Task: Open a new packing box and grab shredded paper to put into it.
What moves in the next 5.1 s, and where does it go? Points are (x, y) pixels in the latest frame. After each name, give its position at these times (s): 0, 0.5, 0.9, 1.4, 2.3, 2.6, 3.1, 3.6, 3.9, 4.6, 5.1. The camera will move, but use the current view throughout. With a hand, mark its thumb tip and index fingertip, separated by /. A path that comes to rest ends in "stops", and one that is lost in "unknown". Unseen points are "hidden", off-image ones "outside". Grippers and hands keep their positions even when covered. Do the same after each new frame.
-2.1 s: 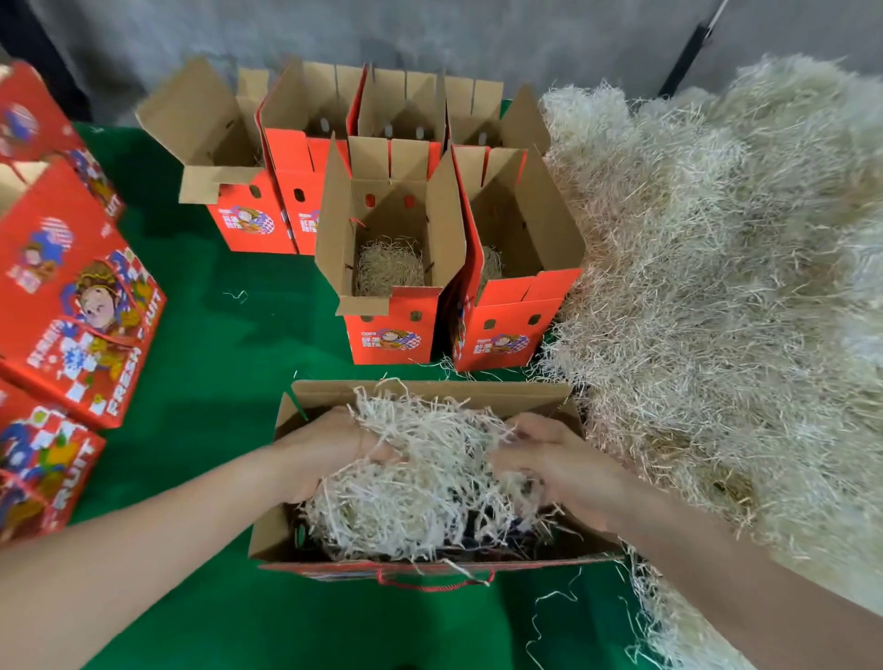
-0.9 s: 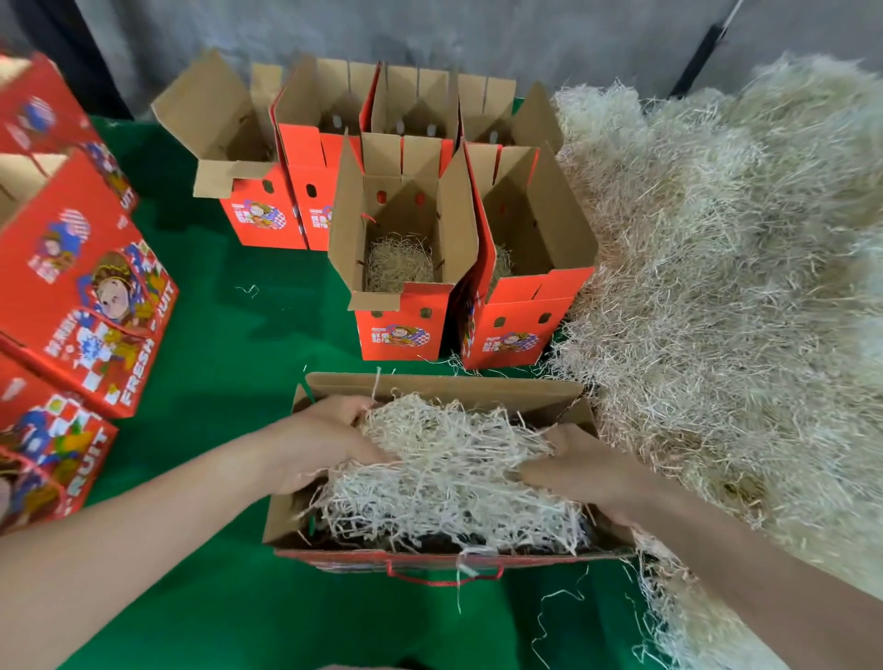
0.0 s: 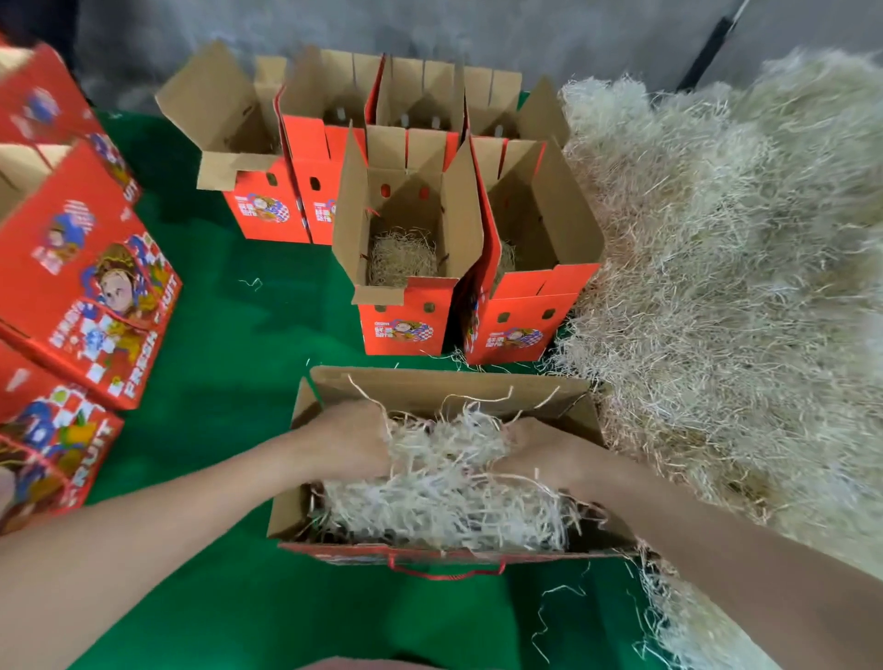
bunch of shredded paper: (441, 486) (425, 499) (431, 491) (430, 500) (435, 509) (427, 507) (431, 512) (430, 515) (433, 507) (432, 506) (446, 500)
left hand: (375, 456)/(366, 454) (362, 465)/(366, 478) (365, 452)/(366, 462) (378, 462)/(378, 473) (393, 494)/(401, 490) (349, 507)/(366, 477) (377, 529)/(394, 513) unknown
right hand: (475, 478)/(482, 461) (472, 503)/(481, 462) (509, 477)/(499, 456) (479, 492)/(481, 476) (474, 495)/(445, 497) (499, 530)/(494, 519) (425, 503)/(385, 476) (434, 498)/(381, 469) (480, 476)/(472, 476) (522, 528)/(509, 524) (534, 539)/(530, 531)

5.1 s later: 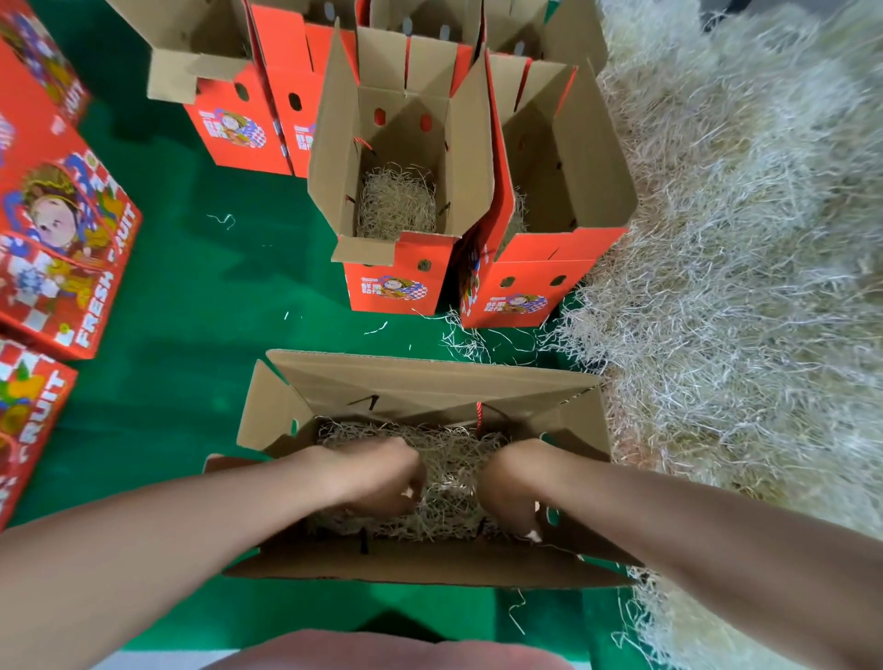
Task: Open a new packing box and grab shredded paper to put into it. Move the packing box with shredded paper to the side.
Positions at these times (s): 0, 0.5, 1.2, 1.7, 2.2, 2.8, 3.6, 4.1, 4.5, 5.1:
red cardboard fruit box: (430, 474) (430, 474) (430, 474) (430, 474) (442, 492) (309, 404) (175, 285) (251, 174) (278, 155) (281, 145)
bunch of shredded paper: (430, 481) (413, 479) (411, 487) (429, 483) (421, 473) (312, 400) (233, 269) (299, 189) (317, 165) (318, 157)
left hand: (415, 498)/(421, 496) (330, 457)/(366, 444) (351, 453)/(369, 451) (356, 513)/(351, 487) (344, 485)/(346, 449) (239, 371)/(234, 334) (66, 313)/(82, 264) (193, 181)/(209, 139) (222, 139)/(226, 113) (22, 79)/(28, 74)
right hand: (521, 527)/(517, 515) (518, 518)/(509, 508) (461, 495)/(475, 513) (534, 494)/(533, 501) (474, 373)/(471, 353) (378, 326)/(378, 327) (260, 295)/(279, 237) (306, 218)/(292, 168) (342, 190)/(327, 175) (198, 115)/(178, 83)

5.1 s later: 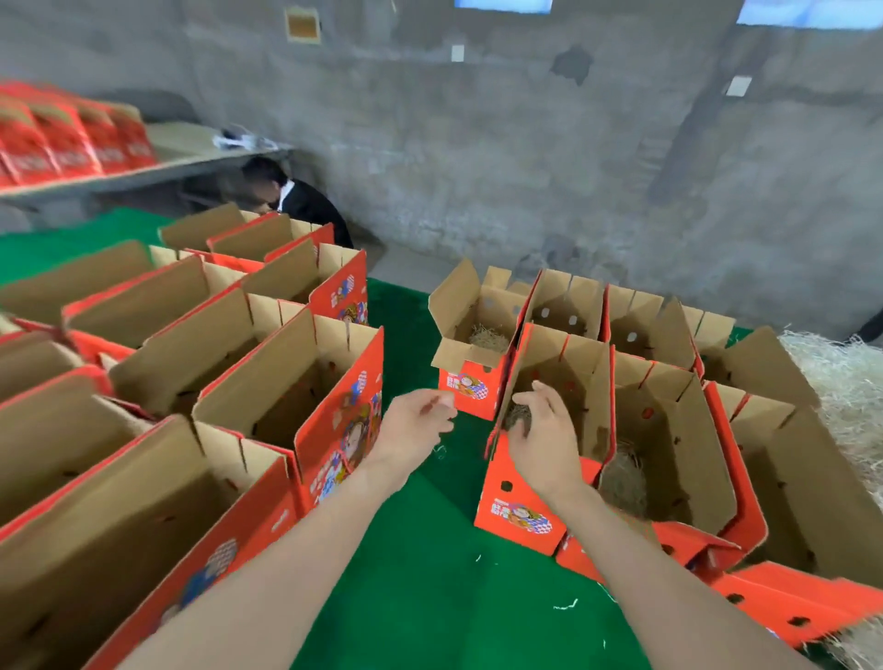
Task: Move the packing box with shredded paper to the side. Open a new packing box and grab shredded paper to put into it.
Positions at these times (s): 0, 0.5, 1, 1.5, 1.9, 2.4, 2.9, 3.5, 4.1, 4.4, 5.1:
red cardboard fruit box: (297, 401) (317, 405) (361, 359) (502, 423) outside outside outside outside (545, 656) (550, 655) outside
left hand: (450, 398)/(460, 400) (221, 417)/(237, 409) (237, 320)/(247, 311) (463, 164)/(472, 167) outside outside/(733, 662) outside (573, 586)/(579, 579) outside outside (656, 661)/(628, 657)
right hand: (523, 423)/(514, 400) (294, 406)/(309, 429) (407, 363)/(406, 358) (780, 388)/(716, 367) outside/(847, 661) outside outside outside outside outside outside

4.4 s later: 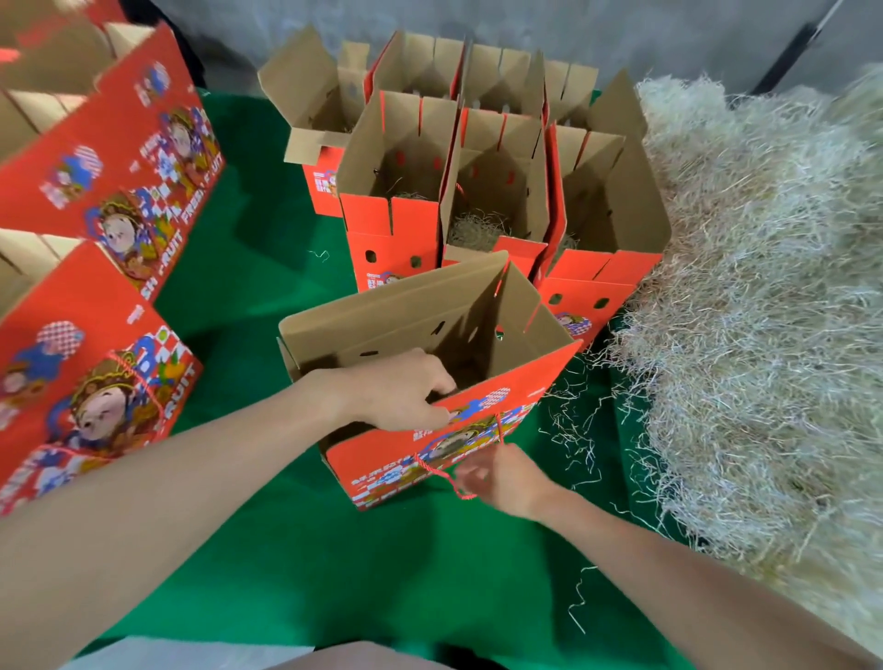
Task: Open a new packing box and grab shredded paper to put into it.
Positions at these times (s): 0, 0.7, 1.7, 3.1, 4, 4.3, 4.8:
red cardboard fruit box: (425, 376) (482, 425) hidden hidden hidden hidden hidden
left hand: (450, 412)/(435, 421) (464, 324)/(447, 329) outside (880, 215)/outside outside outside outside
right hand: (471, 479)/(472, 492) (621, 397)/(631, 409) outside outside outside outside outside

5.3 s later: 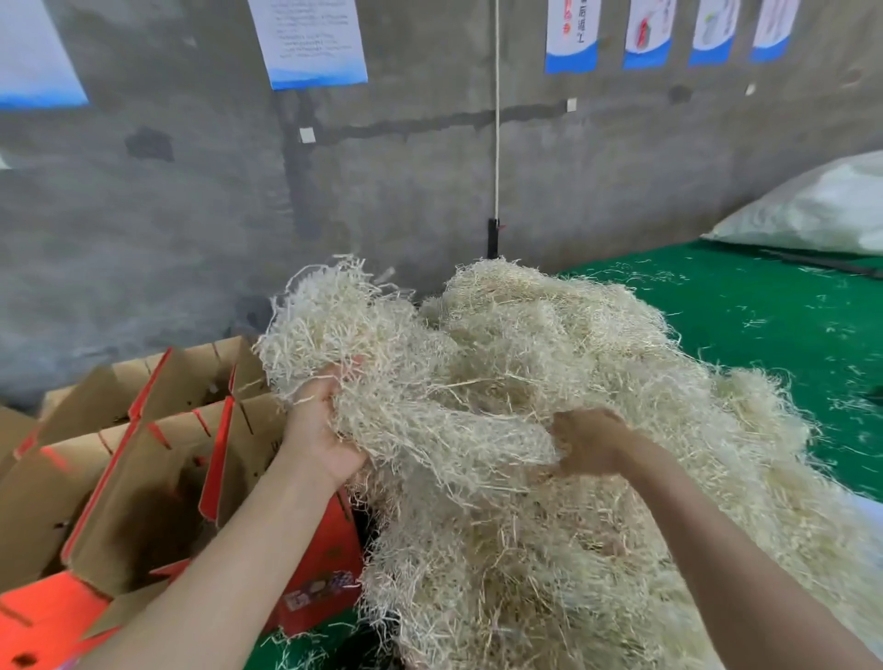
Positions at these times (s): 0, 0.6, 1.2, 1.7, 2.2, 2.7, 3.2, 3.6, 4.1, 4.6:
bunch of shredded paper: (352, 356) (267, 305) (351, 341) (422, 426) (317, 302) (318, 318) (354, 392) (257, 373) outside outside
left hand: (353, 360)/(373, 357) (301, 327)/(316, 316) (369, 375)/(390, 365) (414, 479)/(416, 457) (339, 337)/(364, 326) (342, 353)/(343, 355) (308, 408)/(313, 402) (217, 436)/(207, 426) outside outside
right hand: (559, 464)/(541, 424) (555, 493)/(550, 494) (377, 508)/(400, 408) (487, 444)/(483, 458) (526, 518)/(516, 493) (386, 536)/(385, 453) (530, 470)/(512, 436) (412, 360)/(406, 320) outside outside

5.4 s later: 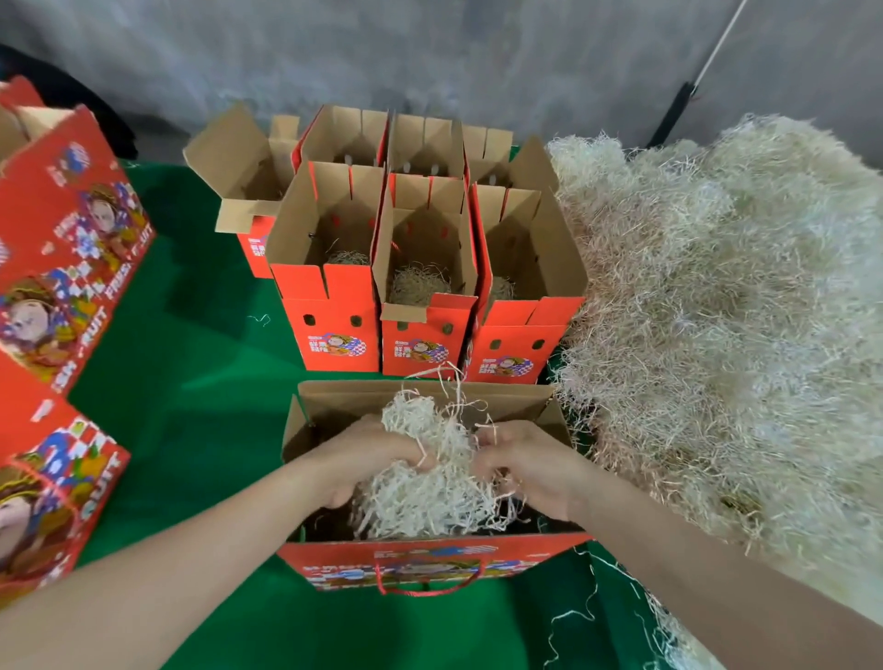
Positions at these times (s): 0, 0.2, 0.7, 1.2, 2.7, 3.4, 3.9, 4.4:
bunch of shredded paper: (430, 474) (427, 467) (425, 479) (439, 464) (439, 469) (445, 464) (437, 471) (437, 469)
left hand: (445, 469)/(399, 423) (392, 450)/(366, 414) (421, 493)/(417, 444) (369, 430)/(374, 414) (405, 476)/(366, 432) (369, 416)/(381, 412) (369, 461)/(344, 413) (424, 480)/(421, 439)
right hand: (468, 474)/(465, 463) (523, 455)/(515, 443) (454, 467)/(448, 452) (479, 458)/(497, 421) (510, 480)/(500, 424) (495, 463)/(494, 424) (508, 482)/(502, 429) (452, 467)/(461, 451)

